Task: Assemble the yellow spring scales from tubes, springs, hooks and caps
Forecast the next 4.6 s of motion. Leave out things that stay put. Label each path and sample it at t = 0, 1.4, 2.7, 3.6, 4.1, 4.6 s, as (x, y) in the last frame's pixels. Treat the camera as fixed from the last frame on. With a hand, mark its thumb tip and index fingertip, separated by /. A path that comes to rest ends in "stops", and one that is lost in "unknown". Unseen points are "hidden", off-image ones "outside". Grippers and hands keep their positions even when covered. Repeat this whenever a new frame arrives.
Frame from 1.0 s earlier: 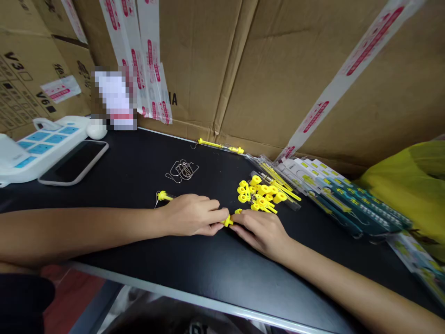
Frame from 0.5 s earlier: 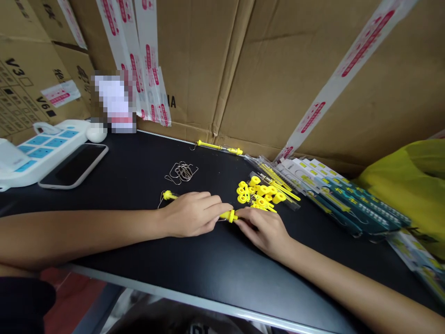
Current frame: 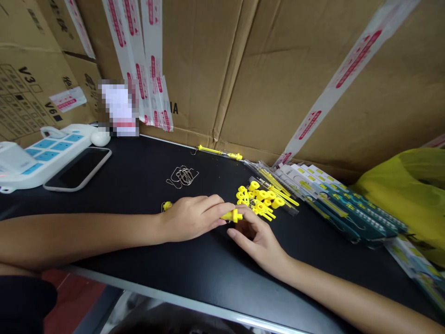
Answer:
yellow plunger rod with spring: (169, 207) (161, 213) (164, 223) (165, 223) (163, 217) (170, 208)
yellow end cap: (233, 215) (226, 217) (235, 234) (239, 248) (229, 234) (222, 230)
metal wire hanging loop: hidden (226, 229) (238, 249) (233, 230) (229, 220) (213, 193)
metal wire load hook: (162, 207) (152, 212) (157, 223) (151, 219) (149, 217) (147, 212)
left hand: (224, 219)/(233, 207) (219, 221)/(217, 215) (233, 240)/(218, 233) (234, 265)/(216, 249) (225, 240)/(214, 228) (221, 234)/(214, 224)
right hand: (228, 231)/(227, 220) (227, 237)/(222, 234) (239, 233)/(229, 230) (236, 214)/(224, 213) (233, 216)/(230, 212) (215, 187)/(212, 181)

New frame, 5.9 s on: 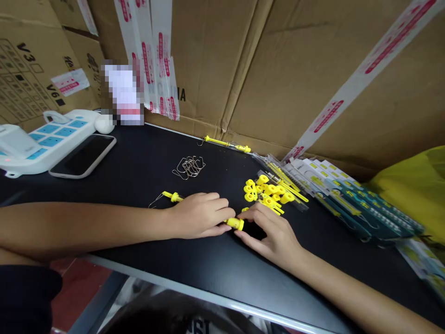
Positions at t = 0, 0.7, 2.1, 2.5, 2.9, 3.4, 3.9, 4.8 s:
yellow plunger rod with spring: (177, 199) (176, 197) (172, 195) (185, 205) (191, 209) (194, 209) (191, 207) (191, 205)
clear plastic scale tube: (224, 221) (228, 218) (227, 218) (204, 212) (205, 214) (212, 215) (208, 213) (208, 211)
yellow end cap: (236, 224) (245, 224) (296, 202) stops
small metal spring: hidden hidden hidden hidden hidden hidden (245, 227) (268, 212)
left hand: (231, 226)/(227, 219) (228, 221)/(226, 216) (226, 222)/(228, 208) (199, 208)/(201, 194) (203, 189)/(205, 192) (205, 219)/(208, 211) (201, 218)/(205, 204) (201, 213)/(204, 207)
right hand: (239, 232)/(239, 221) (247, 232)/(249, 224) (287, 206)/(304, 198) (236, 235)/(233, 218) (234, 230)/(231, 221) (240, 231)/(232, 215) (248, 232)/(248, 223) (274, 215)/(271, 214)

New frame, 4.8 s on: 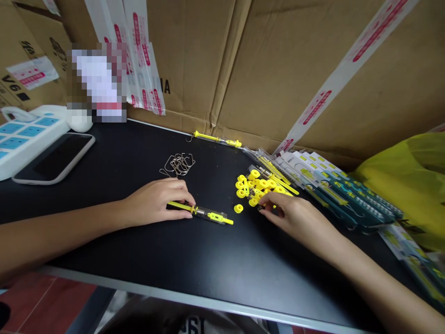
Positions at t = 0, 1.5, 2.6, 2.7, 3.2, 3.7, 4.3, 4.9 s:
yellow plunger rod with spring: (181, 206) (205, 213) (201, 209) (201, 209) (205, 211) (203, 209) (201, 205) (201, 205)
clear plastic scale tube: (199, 212) (226, 216) (245, 215) (267, 216) (351, 216) (260, 200) (287, 156) (273, 162)
yellow slotted adjuster stem: (220, 218) (253, 222) (252, 217) (255, 215) (252, 221) (226, 218) stops
left hand: (191, 214)/(195, 207) (207, 219)/(208, 215) (209, 221)/(211, 210) (209, 221)/(209, 210) (208, 215)/(205, 217) (207, 212)/(204, 213) (205, 208)/(207, 207) (205, 208)/(207, 207)
right hand: (266, 211)/(263, 210) (245, 226)/(248, 221) (269, 224)/(268, 213) (287, 223)/(285, 212) (437, 196)/(415, 189) (262, 218)/(259, 203) (291, 167)/(293, 156) (283, 168)/(280, 163)

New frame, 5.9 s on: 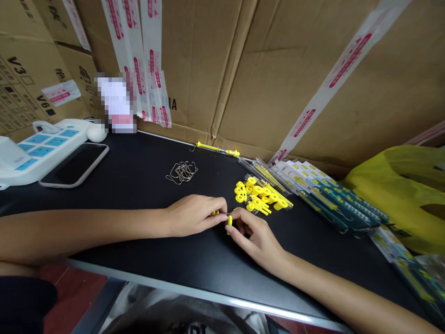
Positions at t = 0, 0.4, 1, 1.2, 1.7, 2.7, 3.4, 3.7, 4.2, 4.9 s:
yellow plunger rod with spring: (215, 212) (213, 212) (219, 216) (221, 219) hidden hidden hidden hidden (187, 201) (222, 223)
metal wire load hook: hidden (164, 207) (167, 206) (167, 206) (169, 205) (166, 204) (166, 204) (166, 204) (175, 199) (225, 216)
yellow slotted adjuster stem: (230, 222) (229, 218) (228, 220) (228, 222) (228, 236) (229, 226) (258, 198) (262, 208) hidden hidden
left hand: (226, 219)/(223, 218) (221, 218)/(221, 213) (222, 221)/(222, 220) (222, 222)/(222, 221) (221, 236)/(222, 233) (222, 226)/(217, 226) (223, 225)/(220, 224) (224, 230)/(221, 225) (225, 254)/(218, 234) (212, 320)/(204, 276)
right hand: (229, 228)/(228, 226) (230, 225)/(227, 224) (230, 224)/(230, 232) (231, 224)/(229, 232) (231, 237)/(236, 248) (231, 230)/(234, 243) (258, 204)/(263, 214) (265, 199)/(271, 202) (257, 201)/(266, 203) (225, 229)/(218, 219)

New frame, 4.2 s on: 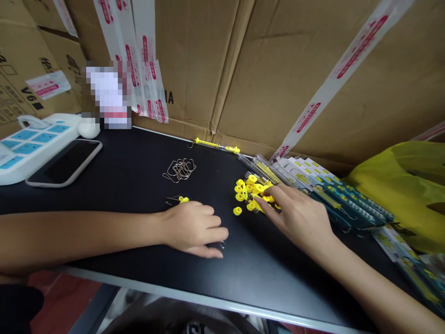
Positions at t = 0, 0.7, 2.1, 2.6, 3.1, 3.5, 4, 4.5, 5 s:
yellow plunger rod with spring: (184, 200) (220, 224) (224, 213) (222, 216) (221, 219) (219, 219) (222, 224) (224, 227) (226, 230)
metal wire load hook: (172, 199) (224, 217) (236, 218) (244, 210) (240, 211) (233, 209) (234, 218) (234, 221) (237, 221)
left hand: (224, 256)/(217, 235) (210, 328)/(203, 280) (218, 219)/(231, 208) (224, 218)/(228, 216) (220, 222)/(229, 214) (221, 224)/(236, 201) (218, 225)/(235, 209) (221, 227)/(235, 211) (222, 229)/(236, 213)
right hand: (258, 200)/(267, 202) (224, 230)/(217, 220) (231, 224)/(233, 228) (240, 211)/(241, 213) (239, 210)/(236, 219) (229, 227)/(235, 232) (226, 237)/(234, 246) (223, 234)/(230, 249) (221, 237)/(228, 250)

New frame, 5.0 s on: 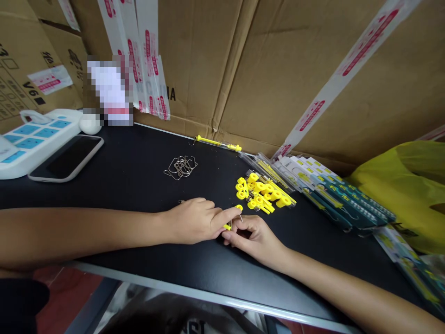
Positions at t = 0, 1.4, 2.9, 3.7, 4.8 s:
left hand: (223, 226)/(237, 211) (222, 225)/(233, 209) (221, 224)/(212, 226) stops
right hand: (222, 234)/(228, 247) (225, 232)/(237, 248) (225, 235)/(228, 250) (226, 231)/(219, 245) (226, 233)/(234, 251)

